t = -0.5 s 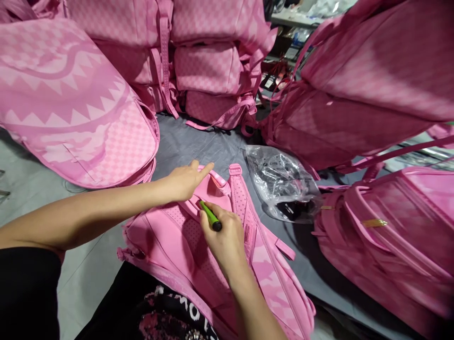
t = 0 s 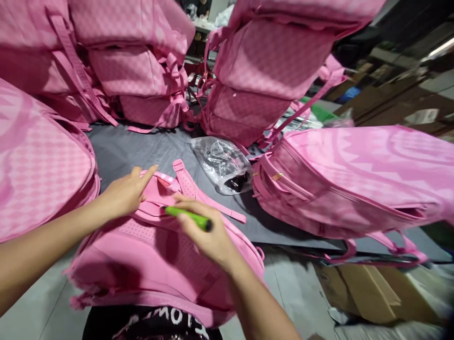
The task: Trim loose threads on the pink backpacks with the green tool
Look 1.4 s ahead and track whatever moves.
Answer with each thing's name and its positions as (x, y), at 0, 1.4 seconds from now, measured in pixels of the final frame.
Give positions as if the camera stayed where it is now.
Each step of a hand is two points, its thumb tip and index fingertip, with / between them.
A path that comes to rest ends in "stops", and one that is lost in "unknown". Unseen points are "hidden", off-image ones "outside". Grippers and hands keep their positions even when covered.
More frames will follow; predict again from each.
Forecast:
green thread trimming tool: (189, 218) (219, 230)
pink backpack: (167, 255) (166, 289)
left hand: (143, 193)/(155, 166) (163, 219)/(167, 222)
right hand: (186, 208)/(177, 204) (183, 226)/(178, 226)

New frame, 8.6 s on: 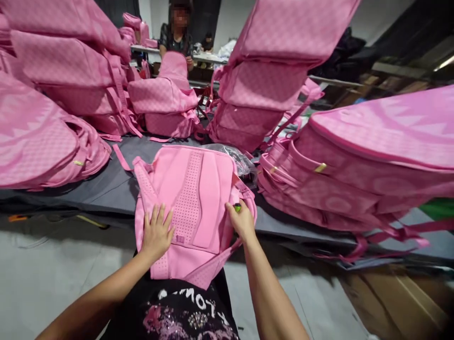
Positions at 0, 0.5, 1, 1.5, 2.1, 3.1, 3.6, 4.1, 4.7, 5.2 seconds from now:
green thread trimming tool: hidden (215, 206) (212, 201) (209, 203) (219, 202) (214, 201) (213, 200) (212, 201) (223, 215) (214, 215)
pink backpack: (190, 210) (175, 223) (174, 213) (168, 212) (163, 200) (162, 201) (164, 204) (164, 206) (177, 203) (196, 244)
left hand: (171, 227)/(170, 211) (207, 204)/(195, 196) (192, 181)/(182, 170) (187, 183)/(179, 178) (191, 203)/(189, 195) (192, 199)/(189, 196) (192, 200)/(188, 196) (192, 202)/(188, 196) (195, 196)/(191, 189) (191, 191)/(195, 182)

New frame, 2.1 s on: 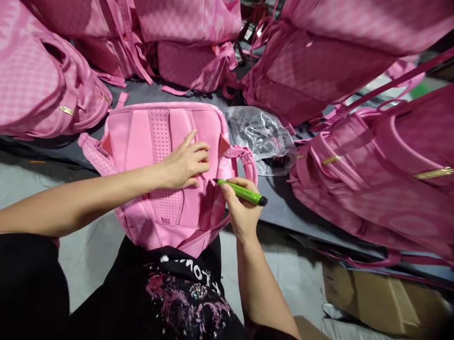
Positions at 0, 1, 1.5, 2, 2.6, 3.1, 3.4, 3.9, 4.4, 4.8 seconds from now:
green thread trimming tool: (243, 193) (235, 188) (234, 187) (232, 188) (252, 222) (234, 213) (221, 217) (228, 197) (228, 197) (230, 193)
pink backpack: (169, 175) (167, 176) (169, 179) (169, 182) (184, 188) (201, 240) (203, 220) (205, 223) (201, 212) (202, 212)
left hand: (202, 184)/(201, 173) (205, 179)/(201, 175) (205, 180)/(201, 174) (204, 182)/(201, 174) (213, 183)/(208, 171) (207, 175)/(215, 161) (199, 166)/(215, 132) (199, 175)/(230, 137) (202, 165)/(227, 133) (210, 171)/(241, 138)
right hand: (223, 182)/(225, 181) (217, 178)/(218, 182) (218, 177)/(218, 180) (217, 179)/(218, 181) (230, 205)/(242, 192) (216, 204)/(211, 194) (207, 212)/(202, 197) (216, 199)/(210, 191) (217, 194)/(210, 189) (220, 191)/(211, 185)

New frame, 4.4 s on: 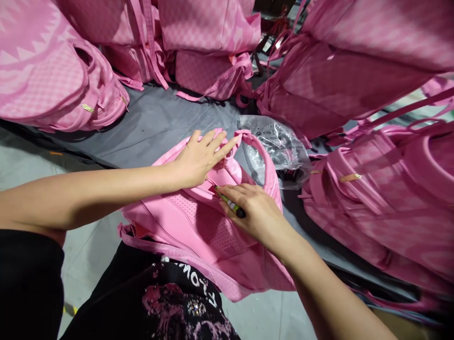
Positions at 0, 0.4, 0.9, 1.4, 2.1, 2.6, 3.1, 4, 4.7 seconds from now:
green thread trimming tool: (231, 204) (234, 200) (228, 197) (225, 196) (223, 197) (213, 190) (208, 195) (203, 190) (205, 188)
pink backpack: (202, 217) (203, 217) (199, 211) (201, 210) (207, 219) (211, 224) (217, 223) (220, 221) (223, 218)
left hand: (207, 169)/(235, 139) (215, 176)/(250, 146) (214, 171)/(247, 143) (213, 168)/(245, 145) (195, 174)/(233, 140) (189, 167)/(226, 140) (180, 160)/(220, 133) (180, 162)/(206, 122) (180, 160)/(210, 125)
right hand: (220, 200)/(213, 194) (223, 197)/(215, 191) (220, 194)/(214, 190) (218, 192)/(212, 186) (212, 191)/(206, 182) (204, 187)/(200, 177) (200, 192)/(194, 185) (197, 187)/(193, 183) (199, 185)/(195, 177)

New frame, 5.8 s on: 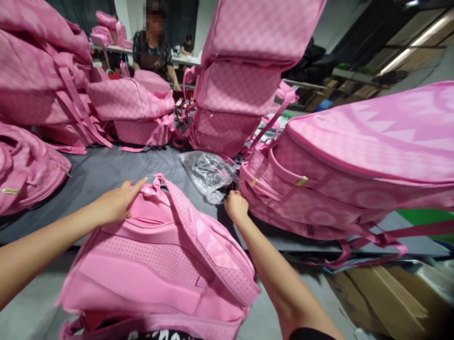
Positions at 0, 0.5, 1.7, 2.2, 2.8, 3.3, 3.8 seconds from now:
green thread trimming tool: (228, 196) hidden (199, 218) (150, 230) (144, 236) (123, 221) (113, 224)
pink backpack: (156, 264) (158, 256) (147, 304) (153, 287) (145, 285) (145, 283) (140, 287)
small black card: hidden hidden (167, 223) (139, 229) (133, 233) hidden hidden
left hand: (130, 210)/(145, 179) (129, 209)/(144, 180) (132, 241)/(132, 225) (115, 243)/(115, 233) (114, 243)/(108, 236) (111, 241)/(107, 233) (107, 240)/(107, 234)

